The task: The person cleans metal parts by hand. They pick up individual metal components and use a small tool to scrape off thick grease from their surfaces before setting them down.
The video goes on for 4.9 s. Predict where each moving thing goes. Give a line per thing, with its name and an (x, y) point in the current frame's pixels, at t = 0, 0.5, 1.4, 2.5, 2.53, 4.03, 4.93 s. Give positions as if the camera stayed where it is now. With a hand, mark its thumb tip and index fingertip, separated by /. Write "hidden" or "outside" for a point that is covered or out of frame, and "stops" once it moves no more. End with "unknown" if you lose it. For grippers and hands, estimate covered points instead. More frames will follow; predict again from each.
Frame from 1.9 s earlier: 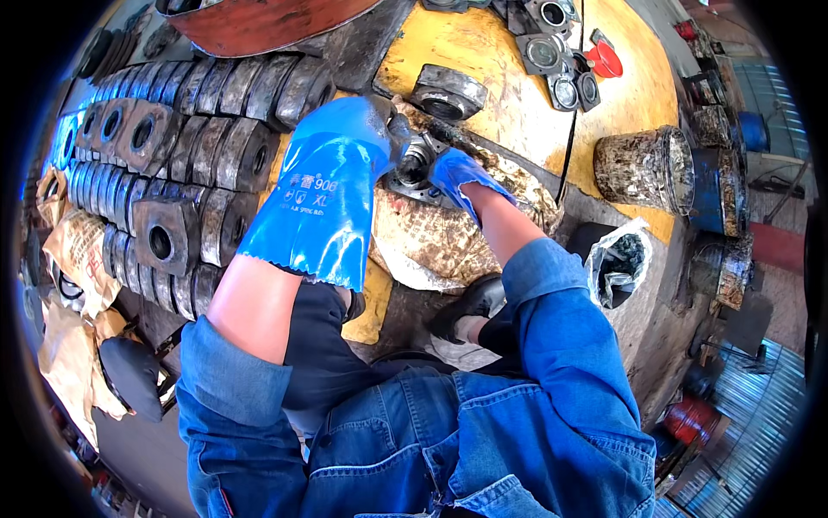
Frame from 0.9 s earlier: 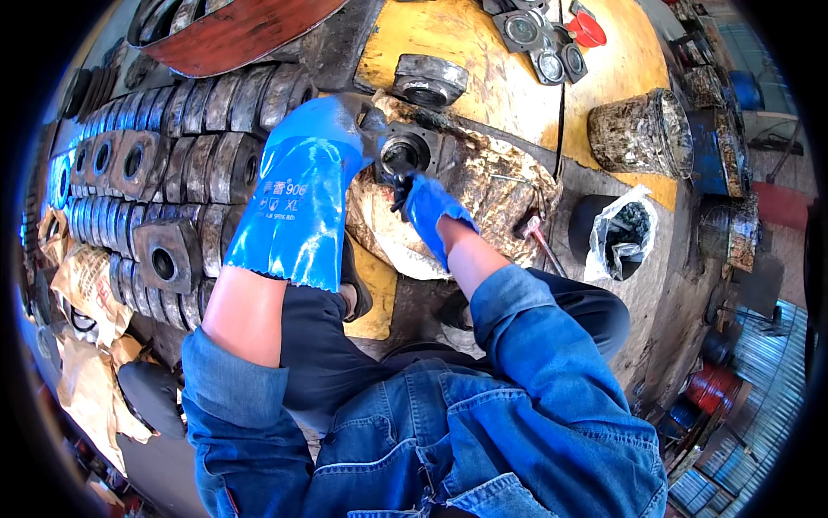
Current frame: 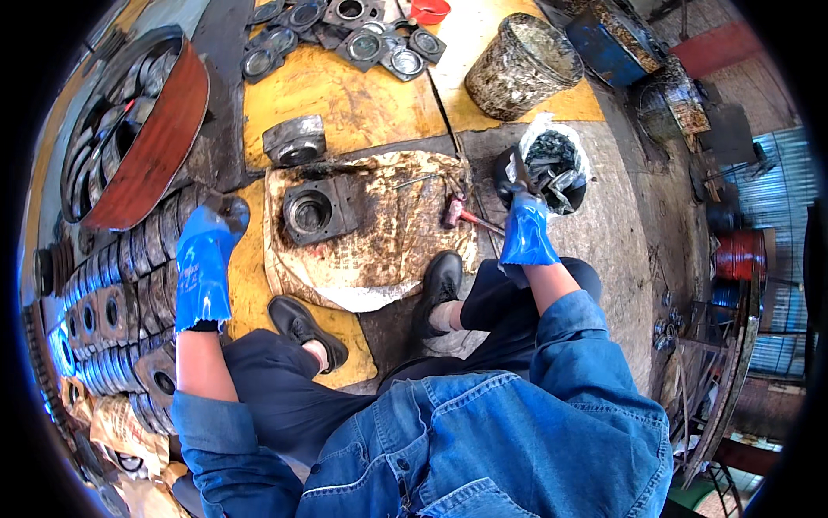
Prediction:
flat metal scraper: (520, 172) (498, 167) (291, 171) hidden hidden (523, 182) (366, 216)
left hand: (238, 211)/(234, 206) (240, 205)/(231, 198) (237, 215)/(223, 204) (234, 212)/(226, 204) (235, 212)/(226, 204) (255, 195)/(247, 193) (266, 232)/(269, 232)
right hand: (513, 183)/(506, 182) (494, 199)/(498, 197) (315, 193)/(317, 194) (329, 199)/(333, 195) (329, 201)/(333, 197) (504, 211)/(508, 212) (347, 245)/(353, 230)

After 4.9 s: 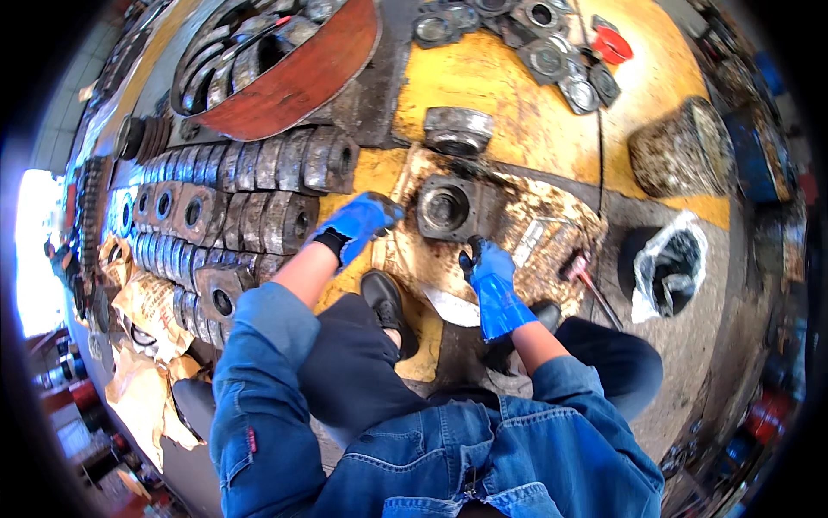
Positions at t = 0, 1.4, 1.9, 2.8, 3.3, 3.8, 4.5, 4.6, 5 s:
square metal bearing housing: (453, 208) (470, 200) (491, 218) (245, 173) stops
square metal bearing housing: (458, 131) (458, 131) (458, 131) (458, 131) (474, 129) (468, 157) (392, 174) (394, 188) (390, 199)
left hand: (399, 216)/(400, 214) (416, 200)/(423, 208) (458, 218)/(467, 200) (352, 206)/(351, 192) (462, 115)/(457, 103) (473, 163)/(467, 155) (388, 168)/(380, 148) (388, 180)/(383, 170) (369, 191)/(367, 185)
right hand: (467, 257)/(478, 244) (433, 210)/(436, 214) (492, 222)/(492, 214) (449, 182)/(452, 166) (475, 147)/(459, 151) (477, 168)/(462, 164) (405, 190)/(386, 188) (404, 206)/(385, 206) (374, 213)/(376, 219)

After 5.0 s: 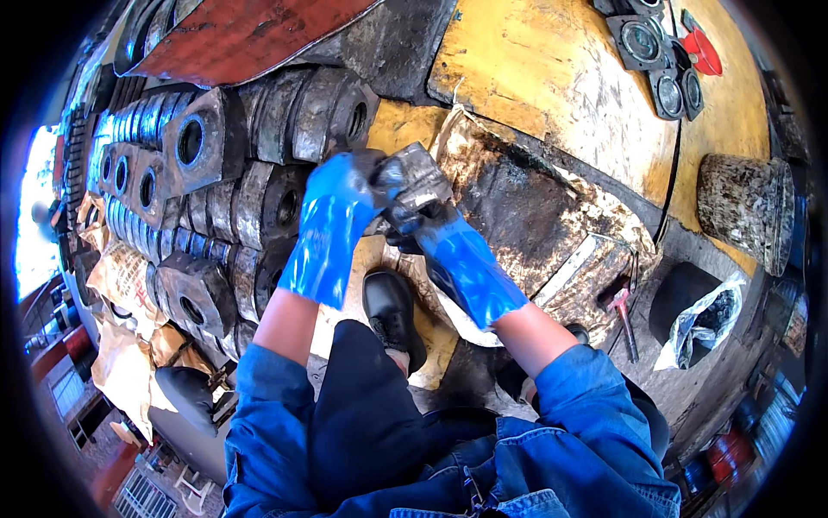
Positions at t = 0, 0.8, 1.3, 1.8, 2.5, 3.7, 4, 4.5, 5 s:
red-handled hammer: (622, 312) (622, 312) (626, 310) (637, 327) (664, 374) (629, 316) (613, 296) (607, 299) (712, 331)
dark metal punch rod: (525, 307) (525, 307) (525, 307) (525, 307) hidden (424, 162) (435, 166) (449, 171) (485, 127)
left hand: (386, 178)/(382, 165) (371, 165)/(382, 134) (494, 328)/(479, 278) (517, 340)/(525, 305) (475, 393)/(474, 376) (444, 290)/(431, 264) (390, 286)/(377, 247) (414, 269)/(406, 258) (386, 328)/(382, 293)
right hand: (390, 206)/(391, 211) (662, 268)/(665, 268) (607, 317)/(609, 318) (591, 301)/(600, 294) (488, 313)/(496, 294) (626, 313)/(629, 311) (614, 306)/(618, 309) (618, 270)/(622, 272) (721, 254)/(714, 241)

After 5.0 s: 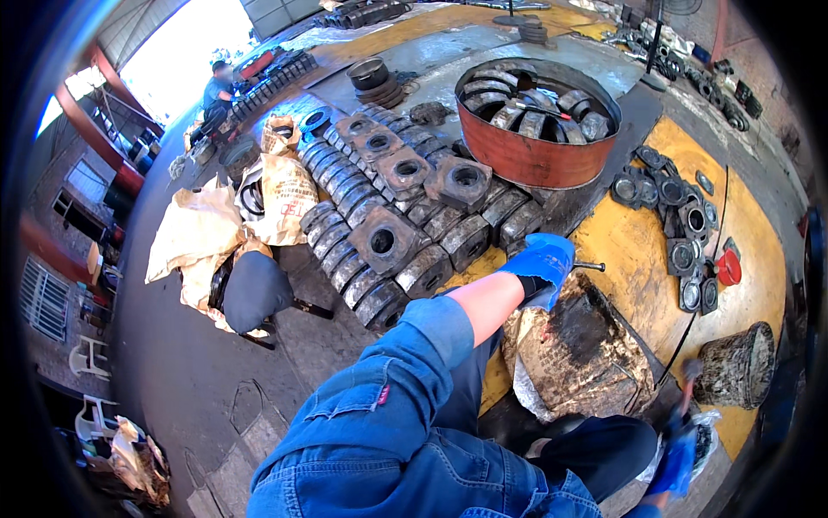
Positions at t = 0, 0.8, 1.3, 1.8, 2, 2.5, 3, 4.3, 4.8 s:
red-handled hammer: (687, 392) (668, 251) (630, 262) (617, 263) (616, 264) (581, 260) (586, 258) (636, 398) (607, 452)
dark metal punch rod: (587, 265) (547, 239) (552, 246) (552, 244) (549, 249) (534, 256) (539, 260) (536, 248) (572, 276)
left hand: (539, 288)/(546, 274) (535, 246)/(536, 237) (543, 254)/(542, 241) (544, 253)/(543, 240) (538, 254)/(537, 242) (534, 261)/(533, 255) (537, 266)/(543, 258) (546, 256)/(541, 246) (564, 275)/(562, 269)
right hand: (692, 345)/(690, 345) (641, 298)/(637, 290) (625, 294)/(618, 290) (617, 287)/(606, 289) (616, 287)/(604, 290) (589, 285)/(576, 299) (584, 290)/(575, 294) (635, 404)/(637, 416) (670, 397)/(686, 396)

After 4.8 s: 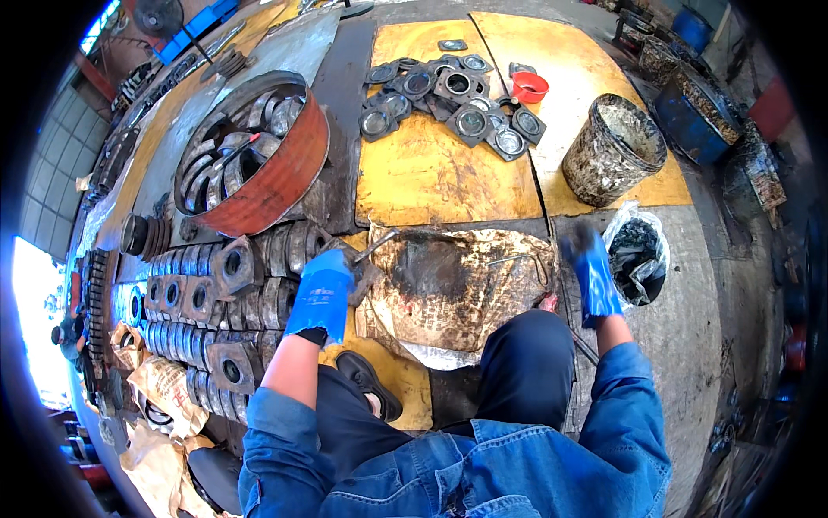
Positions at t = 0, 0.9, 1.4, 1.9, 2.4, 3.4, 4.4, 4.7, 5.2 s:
square metal bearing housing: (358, 275) (358, 275) (337, 275) (348, 285) stops
flat metal scraper: hidden (409, 246) (418, 240) (364, 243) (359, 259) (395, 227) (397, 236) (377, 247) (376, 246)
dark metal punch rod: (374, 246) (435, 223) (467, 212) (391, 208) (371, 224) (454, 242) (481, 252) (455, 261) (455, 251)
greasy metal ring: hidden hidden hidden (331, 271) (339, 273) (348, 206) (331, 214) (330, 207) (325, 212)
left hand: (345, 273)/(341, 268) (312, 294)/(298, 296) (322, 287)/(315, 276) (335, 301)/(334, 294) (338, 283)/(343, 285) (339, 223)/(332, 206) (312, 225)/(320, 224) stops
right hand: (555, 247)/(570, 229) (426, 270)/(432, 268) (450, 221)/(450, 247) (378, 221)/(380, 228) (365, 234)/(371, 244) (440, 216)/(420, 216) (462, 233)/(445, 234) (452, 250)/(436, 248) (440, 251)/(429, 241)

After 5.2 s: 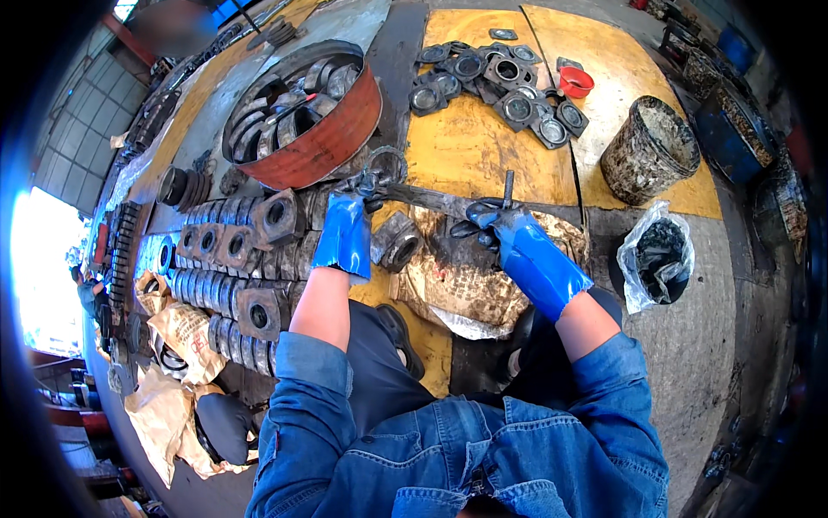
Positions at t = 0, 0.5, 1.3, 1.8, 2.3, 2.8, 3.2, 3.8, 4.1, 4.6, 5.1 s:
flat metal scraper: (432, 199) (423, 219) (431, 206) (438, 226) (420, 248) (455, 209) (411, 224) (438, 208) (438, 213) (426, 218) (435, 201)
dark metal punch rod: (505, 214) (444, 253) (469, 266) (506, 285) (509, 304) (490, 287) (477, 276) (455, 257) (450, 268) (436, 283) (499, 222)
greasy metal ring: (386, 167) (376, 171) (385, 190) (391, 229) (388, 262) (383, 196) (397, 180) (397, 193) (396, 207) (388, 217) (389, 201)
left hand: (371, 179)/(376, 177) (369, 182)/(372, 176) (366, 193)/(371, 190) (349, 229)/(348, 228) (343, 226)/(350, 226) (361, 198)/(370, 197) (386, 187)/(389, 180) (383, 194)/(386, 192) (387, 208)/(390, 203) (387, 216)/(385, 205) (387, 204)/(387, 199)
right hand: (492, 211)/(482, 203) (443, 251)/(437, 222) (486, 262)/(471, 227) (510, 257)/(501, 243) (503, 271)/(484, 259) (502, 251)/(487, 225) (446, 253)/(437, 245) (469, 248)/(459, 221) (472, 250)/(465, 230) (449, 247)/(454, 246) (475, 210)/(458, 206)

